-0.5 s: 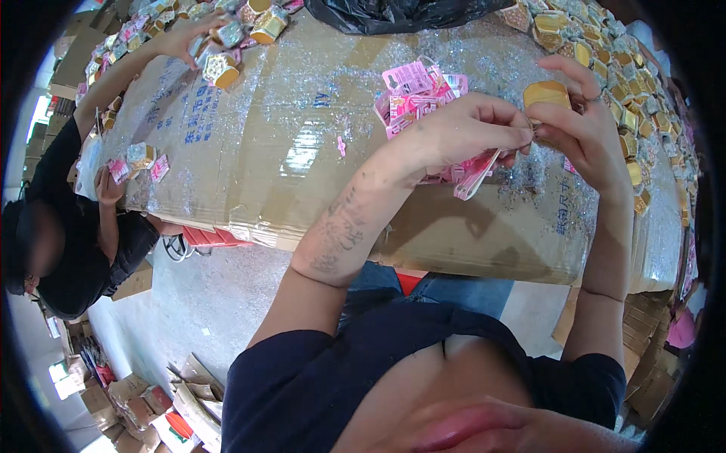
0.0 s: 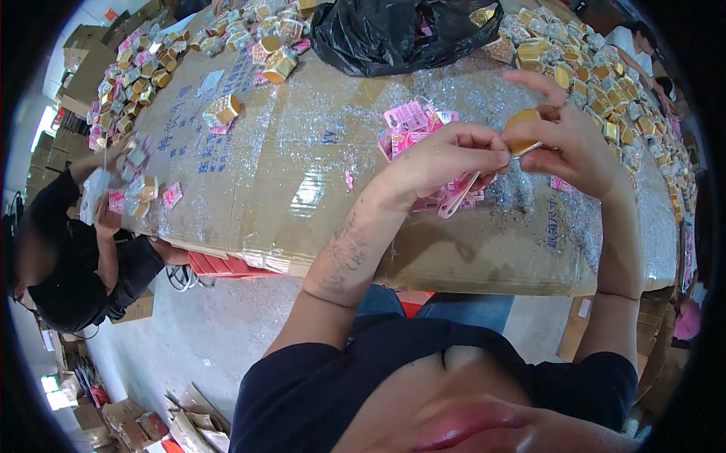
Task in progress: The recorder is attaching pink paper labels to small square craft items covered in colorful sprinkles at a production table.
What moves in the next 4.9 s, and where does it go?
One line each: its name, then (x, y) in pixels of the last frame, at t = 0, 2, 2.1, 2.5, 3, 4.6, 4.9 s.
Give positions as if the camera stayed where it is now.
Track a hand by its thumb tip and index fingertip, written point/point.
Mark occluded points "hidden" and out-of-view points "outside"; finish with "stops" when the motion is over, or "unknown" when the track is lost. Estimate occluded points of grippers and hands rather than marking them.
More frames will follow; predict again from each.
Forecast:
sprinkle-covered gold craft house: (523, 130) (499, 66) (498, 67) (501, 74) (516, 83) (559, 337) (562, 335)
pink paper label: (458, 195) (437, 131) (435, 132) hidden hidden outside outside
left hand: (506, 158)/(504, 168) (468, 106)/(463, 100) (466, 106)/(462, 101) (467, 110)/(466, 105) (467, 111)/(470, 105) outside outside
right hand: (525, 160)/(514, 138) (539, 46)/(503, 31) (538, 47)/(503, 32) (539, 53)/(507, 39) (551, 68)/(527, 50) (628, 423)/(633, 402) unknown

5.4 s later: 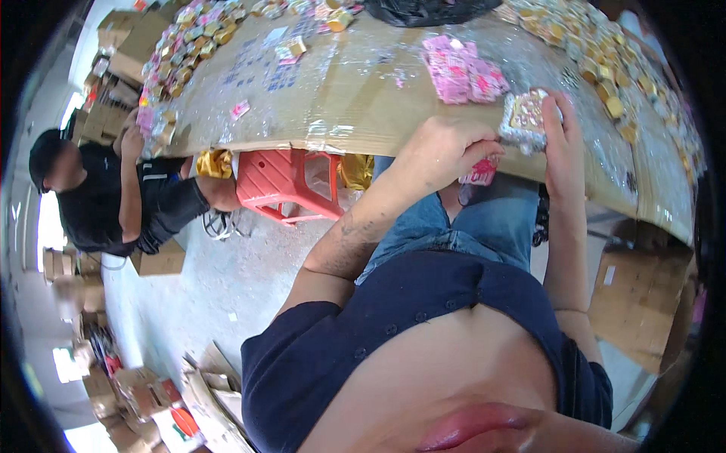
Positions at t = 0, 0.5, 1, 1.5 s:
sprinkle-covered gold craft house: (526, 119) (321, 6) (262, 28) (211, 4)
pink paper label: (479, 170) (361, 87) hidden hidden
left hand: (494, 148)/(493, 138) (347, 51)/(334, 59) (290, 58)/(264, 82) (423, 36)/(430, 34)
right hand: (547, 95)/(535, 89) (408, 31)/(400, 28) (487, 20)/(475, 30) unknown

